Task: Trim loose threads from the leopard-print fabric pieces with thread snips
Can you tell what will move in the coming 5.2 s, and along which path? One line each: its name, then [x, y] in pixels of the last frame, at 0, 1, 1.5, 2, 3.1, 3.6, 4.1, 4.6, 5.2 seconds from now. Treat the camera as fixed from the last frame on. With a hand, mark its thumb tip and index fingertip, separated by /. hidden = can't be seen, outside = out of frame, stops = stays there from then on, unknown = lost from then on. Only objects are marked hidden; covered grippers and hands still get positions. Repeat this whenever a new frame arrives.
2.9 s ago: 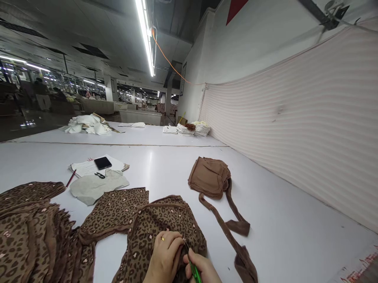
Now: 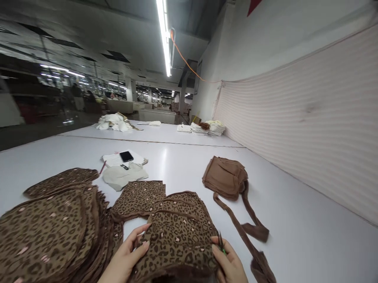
green thread snips: hidden [101, 229] hidden hidden [200, 237] [202, 240] [206, 268] [204, 275] [203, 273]
leopard-print fabric piece: [177, 245] [39, 240] [51, 226] stops
leopard-print fabric piece: hidden hidden [179, 206] [180, 224] [180, 224] stops
left hand: [148, 237]/[152, 223] outside unknown

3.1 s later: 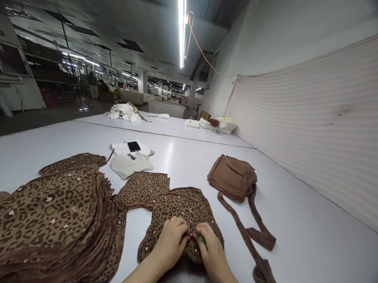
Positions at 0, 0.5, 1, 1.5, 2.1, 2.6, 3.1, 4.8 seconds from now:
green thread snips: [201, 237] [203, 241] [205, 270] [203, 277] [202, 274] [202, 277] hidden [85, 204]
leopard-print fabric piece: [181, 220] [179, 220] [179, 223] [179, 223] [179, 223] [179, 222] [181, 222] [64, 210]
left hand: [185, 237]/[190, 238] [187, 236]/[191, 237] [187, 237]/[191, 243] [186, 240]/[191, 246] [190, 245]/[190, 251] [190, 246]/[192, 250] [183, 241]/[189, 236] outside
right hand: [197, 234]/[194, 240] [203, 240]/[196, 236] [200, 242]/[195, 261] [196, 250]/[191, 269] [195, 246]/[192, 265] [198, 249]/[193, 264] unknown

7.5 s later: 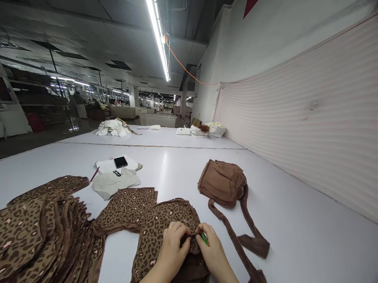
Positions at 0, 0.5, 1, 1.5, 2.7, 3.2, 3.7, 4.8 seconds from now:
green thread snips: [203, 237] [204, 252] [205, 270] [202, 271] [208, 246] [208, 240] [192, 229] [52, 242]
leopard-print fabric piece: [168, 232] [168, 232] [169, 233] [168, 232] [168, 232] [172, 239] [157, 234] [9, 248]
left hand: [186, 237]/[191, 238] [185, 238]/[189, 240] [185, 243]/[191, 246] [188, 245]/[192, 251] [183, 241]/[187, 238] [145, 245]/[141, 242] unknown
right hand: [200, 236]/[197, 235] [201, 237]/[201, 238] [197, 244]/[193, 259] [193, 246]/[192, 264] [201, 245]/[202, 253] [200, 234]/[204, 244] [181, 227]/[185, 223] [33, 244]/[48, 234]

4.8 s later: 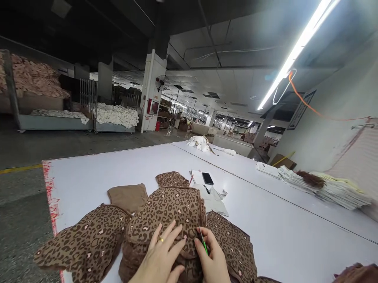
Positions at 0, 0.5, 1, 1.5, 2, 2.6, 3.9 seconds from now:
green thread snips: [204, 245] hidden hidden hidden outside outside outside
left hand: [176, 261]/[188, 239] [180, 250]/[185, 240] [180, 225]/[182, 230] [180, 225]/[182, 232] outside outside outside

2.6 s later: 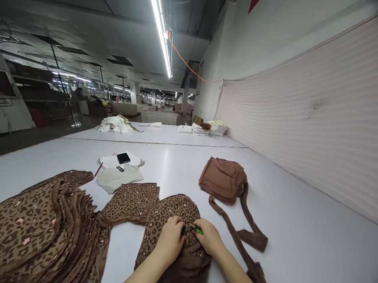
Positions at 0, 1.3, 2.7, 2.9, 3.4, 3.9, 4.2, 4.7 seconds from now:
green thread snips: [197, 230] [206, 252] [207, 228] [205, 228] [199, 221] [63, 187] [69, 225] [187, 221]
leopard-print fabric piece: [172, 226] [169, 228] [178, 229] [175, 229] [167, 228] [38, 188] [38, 227] [27, 227]
left hand: [181, 236]/[185, 228] [188, 231]/[191, 234] [158, 232]/[155, 221] [149, 238]/[142, 237] [127, 220]/[127, 224] outside outside [98, 262]/[110, 252]
right hand: [196, 230]/[193, 228] [197, 232]/[195, 245] [202, 226]/[204, 229] [201, 229]/[204, 232] [187, 221]/[192, 219] [35, 194]/[56, 184] [49, 232]/[59, 225] [177, 223]/[181, 221]

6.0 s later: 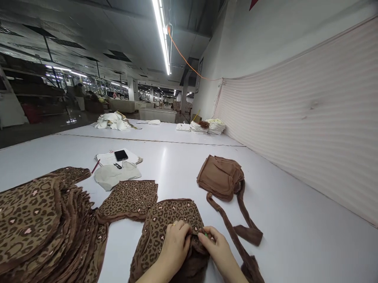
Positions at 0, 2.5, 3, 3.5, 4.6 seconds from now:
green thread snips: hidden [212, 238] [213, 235] [169, 185] [205, 230]
leopard-print fabric piece: [168, 229] [173, 235] [174, 241] [131, 193] [26, 216]
left hand: [185, 235]/[191, 237] [148, 244]/[142, 234] [146, 247]/[143, 252] [78, 178]/[80, 189] [158, 249]/[164, 250]
right hand: [200, 233]/[200, 235] [206, 239]/[206, 234] [203, 233]/[207, 240] [150, 182]/[162, 176] [198, 229]/[197, 228]

